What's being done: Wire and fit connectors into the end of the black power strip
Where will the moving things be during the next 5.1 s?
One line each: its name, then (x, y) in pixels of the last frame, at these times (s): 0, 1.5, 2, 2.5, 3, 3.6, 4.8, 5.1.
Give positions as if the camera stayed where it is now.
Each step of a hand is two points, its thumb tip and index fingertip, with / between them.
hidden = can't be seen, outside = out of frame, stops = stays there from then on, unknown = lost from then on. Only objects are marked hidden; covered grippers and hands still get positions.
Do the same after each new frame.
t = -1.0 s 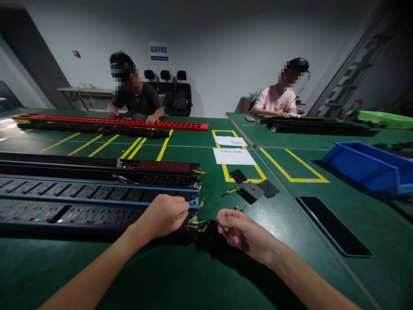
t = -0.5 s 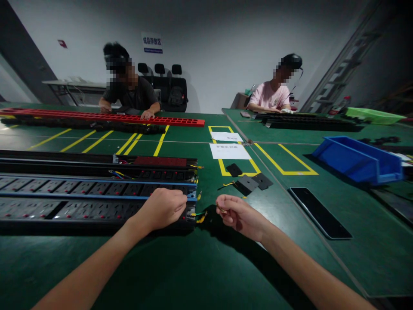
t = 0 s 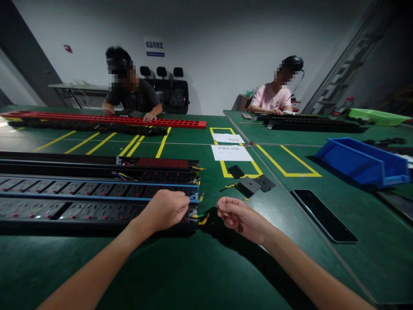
left hand: (184, 203)/(179, 213) (184, 204)/(180, 212) (184, 204)/(179, 213) (184, 203)/(180, 211) (197, 213)/(189, 223) (208, 227)/(206, 227) (202, 215)/(202, 219) (202, 215)/(203, 218)
right hand: (218, 207)/(222, 210) (215, 209)/(219, 211) (215, 209)/(219, 211) (215, 209)/(219, 211) (214, 215)/(212, 208) (211, 231)/(212, 219) (226, 196)/(228, 203) (225, 196)/(227, 203)

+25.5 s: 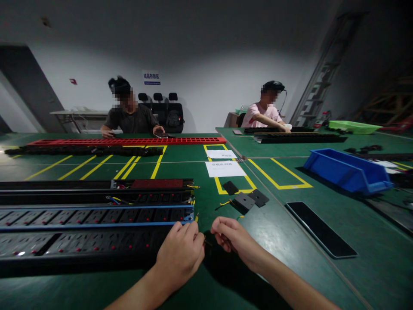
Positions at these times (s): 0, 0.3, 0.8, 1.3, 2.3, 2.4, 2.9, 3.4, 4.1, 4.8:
flat black plastic cover plate: (259, 198) (259, 198) (259, 198) (259, 198) hidden hidden (261, 197) (250, 201) (255, 183) (263, 196)
dark gray socket module: (243, 203) (243, 203) (243, 203) (243, 203) (243, 203) (243, 203) (243, 203) (243, 203) (243, 203) (241, 193)
right hand: (211, 226)/(214, 234) (211, 226)/(214, 234) (211, 226)/(214, 235) (212, 227)/(214, 235) (246, 198)/(243, 197) (248, 198)/(245, 195) (241, 199)/(246, 201) (239, 204)/(246, 197) (258, 183)/(254, 185) (238, 198)/(239, 185)

